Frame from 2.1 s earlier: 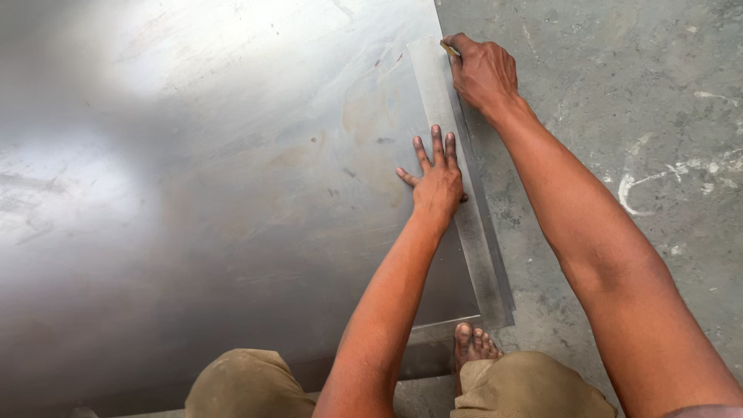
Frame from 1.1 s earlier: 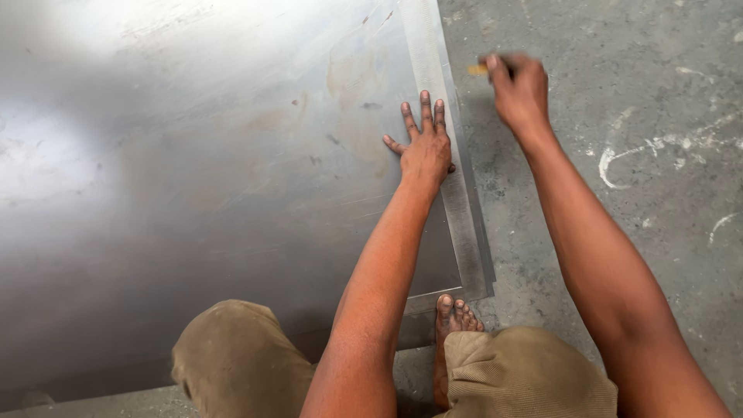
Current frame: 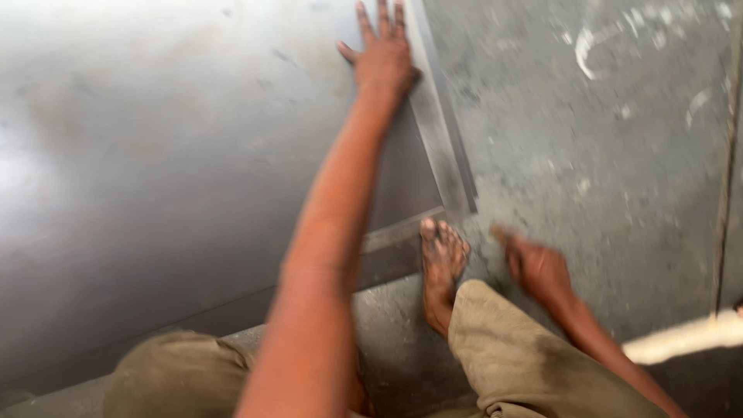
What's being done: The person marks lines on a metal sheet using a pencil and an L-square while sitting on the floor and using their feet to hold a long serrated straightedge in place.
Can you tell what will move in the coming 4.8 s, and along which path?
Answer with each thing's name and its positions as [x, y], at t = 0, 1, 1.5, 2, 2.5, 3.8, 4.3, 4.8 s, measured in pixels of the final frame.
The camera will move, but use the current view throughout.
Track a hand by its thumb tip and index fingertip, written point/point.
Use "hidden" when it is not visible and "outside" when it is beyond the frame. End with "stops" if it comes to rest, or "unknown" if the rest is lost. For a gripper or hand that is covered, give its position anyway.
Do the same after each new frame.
metal L-square: [427, 110] [421, 128] [419, 133] [419, 126] [420, 130] [418, 127] [419, 129] [419, 134]
left hand: [415, 77]/[396, 8] [339, 269]/[333, 247] [332, 267]/[331, 247] [336, 268]/[332, 248] [335, 267]/[333, 248] stops
right hand: [512, 253]/[500, 231] [448, 226]/[427, 213] [447, 228]/[424, 214] [448, 229]/[422, 219] [447, 231]/[424, 219] [450, 228]/[430, 218] stops

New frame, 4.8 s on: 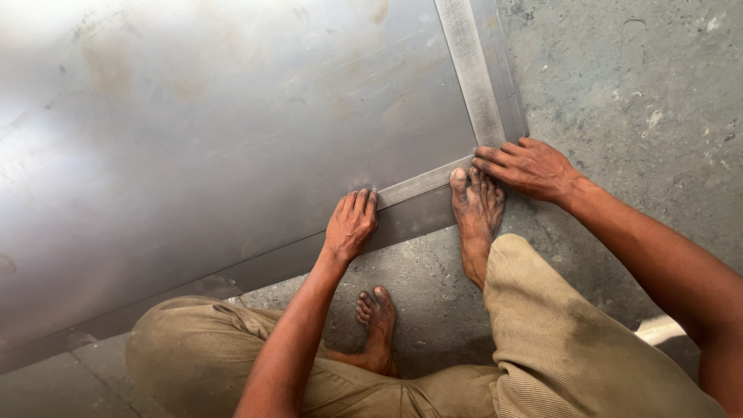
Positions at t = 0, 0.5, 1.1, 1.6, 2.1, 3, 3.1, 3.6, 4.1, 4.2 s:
metal L-square: [467, 58] [461, 40] [462, 43] [460, 43] [462, 36] [460, 33] [460, 31] [461, 28] [462, 41] [465, 42]
left hand: [366, 210]/[369, 188] [367, 209]/[370, 186] [441, 21]/outside [449, 26]/outside stops
right hand: [502, 165]/[477, 157] [496, 168]/[472, 152] outside outside outside outside outside [516, 115]/[503, 86] [496, 75]/[485, 50] [525, 103]/[515, 81]

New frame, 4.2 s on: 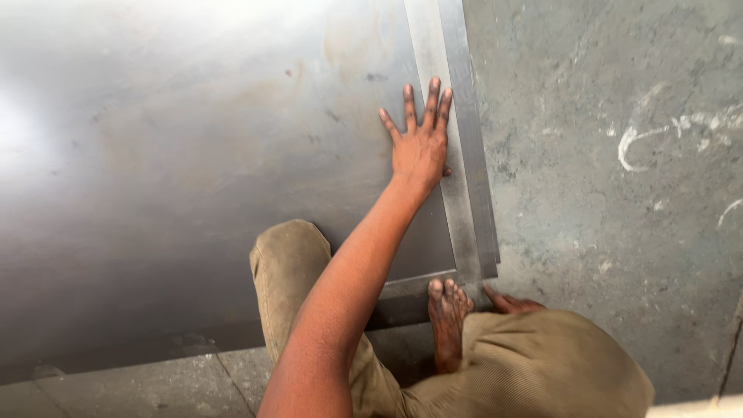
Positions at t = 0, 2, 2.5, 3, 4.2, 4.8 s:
metal L-square: [455, 188] [403, 117] stops
long serrated saw-blade straightedge: hidden hidden outside outside outside [493, 48]
left hand: [443, 172]/[447, 91] outside outside outside outside outside

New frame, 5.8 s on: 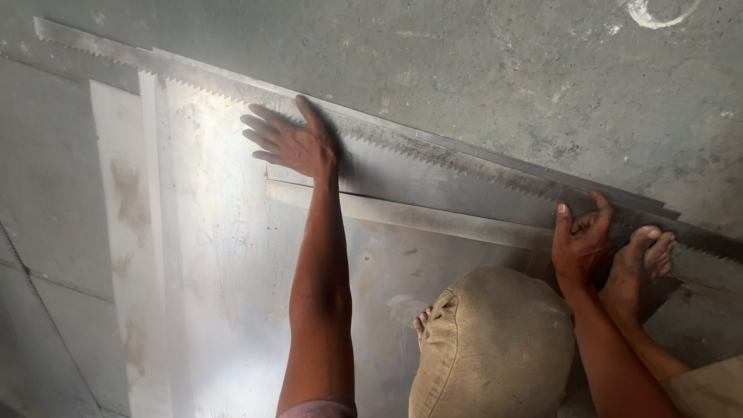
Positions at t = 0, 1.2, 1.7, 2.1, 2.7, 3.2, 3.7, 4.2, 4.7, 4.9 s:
short yellow pencil: hidden hidden [571, 148] [444, 100] [296, 63] [165, 54] [355, 125] [550, 198] [540, 213] [540, 213]
long serrated saw-blade straightedge: [366, 130] [422, 146] [367, 130] [347, 129] [329, 135] [297, 109] [317, 124] [361, 140] stops
left hand: [303, 97]/[253, 105] [307, 96]/[261, 106] [299, 100]/[253, 102] [297, 101]/[252, 99] [289, 104]/[249, 98] [292, 106]/[256, 98] [286, 105]/[252, 97] [297, 105]/[252, 103] [309, 113]/[255, 112] [310, 112]/[257, 110]
right hand: [563, 208]/[596, 195] [567, 204]/[587, 191] [564, 155]/[556, 141] [434, 100]/[427, 94] [305, 61]/[293, 58] [176, 48]/[162, 46] [490, 165]/[456, 145] [538, 197]/[563, 176] [519, 205]/[550, 191] [520, 205]/[550, 192]

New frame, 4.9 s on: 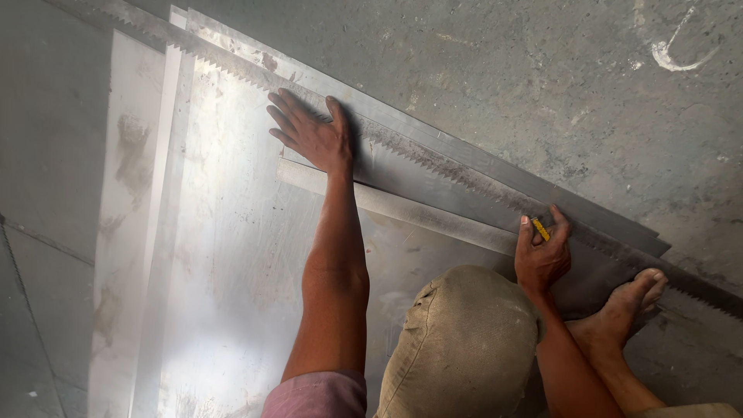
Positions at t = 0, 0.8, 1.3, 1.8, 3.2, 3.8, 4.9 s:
short yellow pencil: [541, 229] [544, 228] [544, 228] [545, 226] [544, 225] [549, 224] [271, 38]
long serrated saw-blade straightedge: [383, 136] [394, 148] [401, 151] [398, 150] [395, 146] [389, 142] [399, 131]
left hand: [333, 100]/[280, 90] [334, 98]/[290, 87] [333, 101]/[289, 86] [330, 101]/[287, 85] [328, 94]/[288, 84] [332, 96]/[286, 85] [317, 99]/[273, 89]
right hand: [523, 219]/[552, 210] [528, 219]/[558, 210] [530, 218]/[559, 208] [529, 217]/[560, 206] [529, 218]/[559, 208] [529, 218]/[554, 206] [285, 45]/[274, 29]

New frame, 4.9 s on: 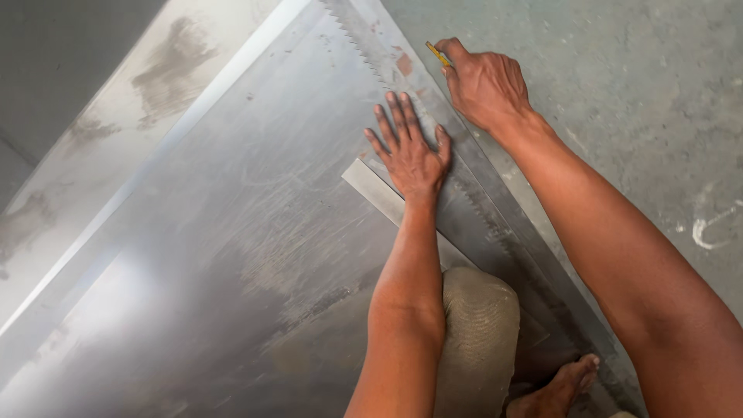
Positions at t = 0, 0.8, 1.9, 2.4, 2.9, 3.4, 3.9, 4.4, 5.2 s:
metal L-square: [453, 255] [453, 255] [460, 262] [505, 314] [492, 328] [493, 307] [497, 304] [493, 302] [490, 298]
short yellow pencil: [439, 55] hidden [674, 397] hidden hidden hidden outside outside [550, 416]
long serrated saw-blade straightedge: [459, 174] [456, 171] [562, 246] stops
left hand: [437, 130]/[401, 96] [429, 124]/[401, 91] [439, 273]/[455, 241] [513, 342]/[518, 345] [490, 359]/[488, 345] [490, 328]/[493, 316] [494, 323]/[500, 312] [491, 320]/[500, 308] [489, 313]/[497, 301]
right hand: [449, 70]/[448, 48] [524, 244]/[511, 217] [667, 415]/[681, 396] outside outside outside outside [511, 394]/[513, 390] [545, 413]/[554, 413]

